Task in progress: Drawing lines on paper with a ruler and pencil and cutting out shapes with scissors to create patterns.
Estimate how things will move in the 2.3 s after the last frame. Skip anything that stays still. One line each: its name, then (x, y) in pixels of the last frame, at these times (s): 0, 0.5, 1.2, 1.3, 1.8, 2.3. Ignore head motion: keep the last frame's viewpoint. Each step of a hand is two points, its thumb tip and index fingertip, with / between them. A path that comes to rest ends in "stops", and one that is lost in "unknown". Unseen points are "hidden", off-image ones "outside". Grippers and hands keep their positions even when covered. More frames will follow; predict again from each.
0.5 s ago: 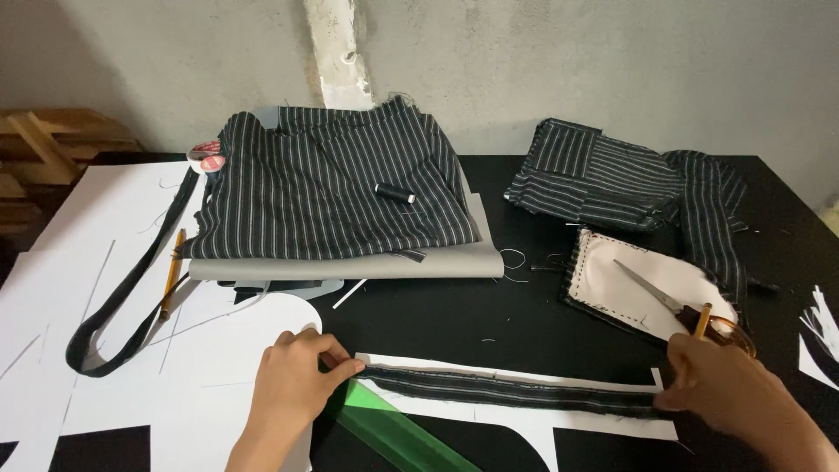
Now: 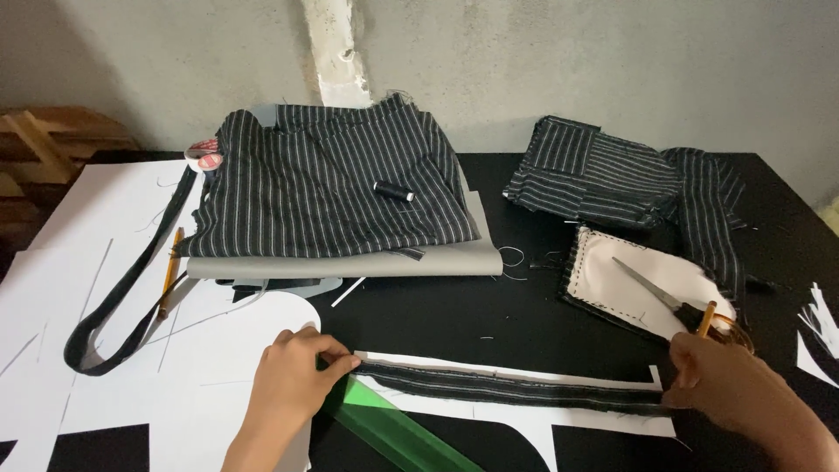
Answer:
narrow black pinstriped fabric strip: (509, 391) (503, 311) (699, 213) (705, 220) (736, 264) (736, 264)
long yellow pencil: (705, 323) (566, 310) (755, 144) (733, 174) (489, 394) (504, 354)
left hand: (355, 360)/(349, 360) (426, 379)/(426, 386) (463, 449)/(463, 411) (457, 444)/(462, 407) (428, 420)/(448, 375) (426, 424)/(435, 404)
right hand: (668, 406)/(686, 385) (545, 413)/(548, 405) (693, 182)/(706, 199) (658, 212)/(680, 222) outside/(453, 393) (476, 418)/(487, 399)

